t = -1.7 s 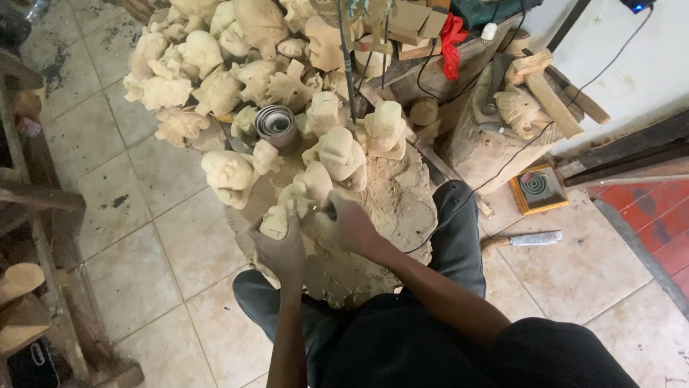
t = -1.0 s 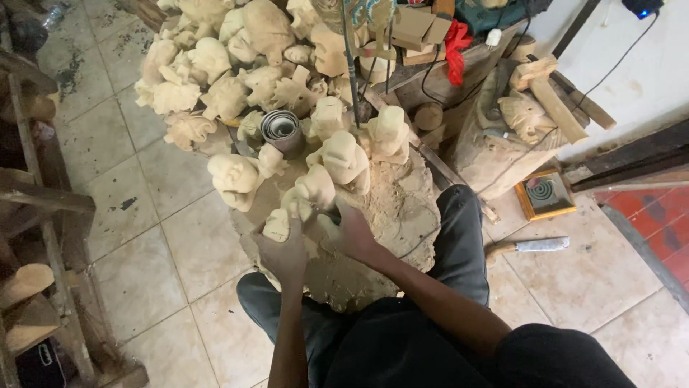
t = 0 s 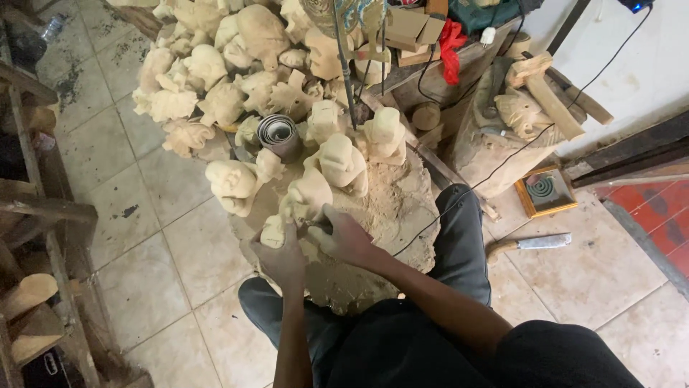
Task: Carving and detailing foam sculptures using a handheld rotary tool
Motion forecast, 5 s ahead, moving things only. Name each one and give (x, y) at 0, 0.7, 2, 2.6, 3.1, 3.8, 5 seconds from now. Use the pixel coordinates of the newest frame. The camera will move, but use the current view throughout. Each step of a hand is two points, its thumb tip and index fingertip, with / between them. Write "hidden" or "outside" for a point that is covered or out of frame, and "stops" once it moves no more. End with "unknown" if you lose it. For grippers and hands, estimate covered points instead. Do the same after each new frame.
cream carved figurine: (298, 206) (297, 206) (302, 217) (305, 220) (307, 219) (309, 219) (305, 211)
black corded rotary tool: (325, 225) (328, 220) (353, 217) (344, 223) stops
left hand: (293, 222)/(265, 231) (291, 221)/(263, 231) (291, 233)/(289, 200) (289, 235)/(296, 210) (293, 238)/(303, 213) (296, 239)/(303, 211) (289, 225)/(293, 198)
right hand: (312, 230)/(317, 222) (309, 226)/(318, 219) (338, 222)/(341, 217) (328, 224)/(332, 219) (331, 225)/(335, 218) (332, 223)/(334, 218) (327, 228)/(333, 222)

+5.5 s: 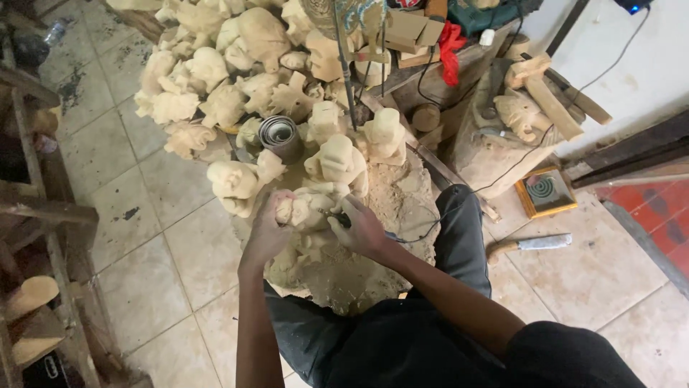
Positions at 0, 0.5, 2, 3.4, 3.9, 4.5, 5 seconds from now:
cream carved figurine: (306, 209) (305, 209) (306, 206) (307, 213) (311, 217) (320, 209) (325, 209)
black corded rotary tool: (343, 220) (344, 217) (338, 231) (363, 203) (360, 216) (353, 209) (359, 214)
left hand: (293, 226)/(298, 197) (290, 225)/(295, 196) (296, 226)/(290, 195) (304, 218)/(288, 189) (301, 224)/(301, 192) (312, 220)/(325, 189) (313, 217)/(332, 187)
right hand: (330, 218)/(336, 214) (327, 220)/(334, 213) (327, 232)/(331, 227) (347, 205)/(355, 199) (345, 216)/(351, 208) (347, 210)/(350, 206) (353, 215)/(357, 212)

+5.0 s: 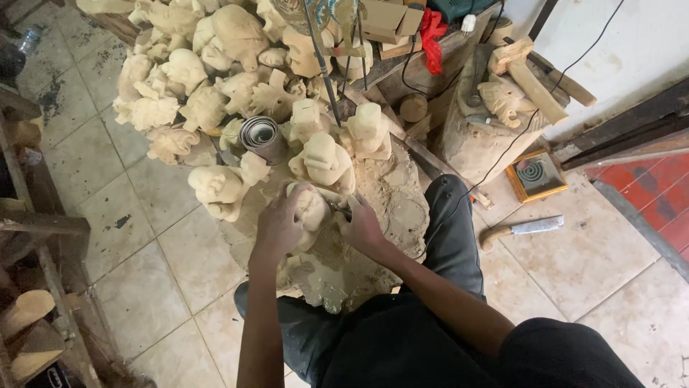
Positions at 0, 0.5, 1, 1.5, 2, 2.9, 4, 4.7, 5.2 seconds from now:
cream carved figurine: (308, 210) (308, 211) (290, 215) (287, 215) (286, 215) (288, 215) (292, 216) stops
black corded rotary tool: (346, 212) (345, 213) (337, 214) (334, 214) (334, 212) (333, 211) (329, 207) stops
left hand: (297, 219)/(313, 188) (298, 222)/(306, 190) (286, 225)/(273, 196) (284, 223)/(269, 193) (284, 220)/(266, 193) (285, 222)/(269, 193) (289, 224)/(279, 195) stops
right hand: (339, 213)/(343, 210) (337, 212)/(341, 208) (326, 213)/(331, 209) (323, 212)/(328, 208) (322, 212)/(327, 207) (323, 210)/(328, 207) (321, 205)/(326, 203) stops

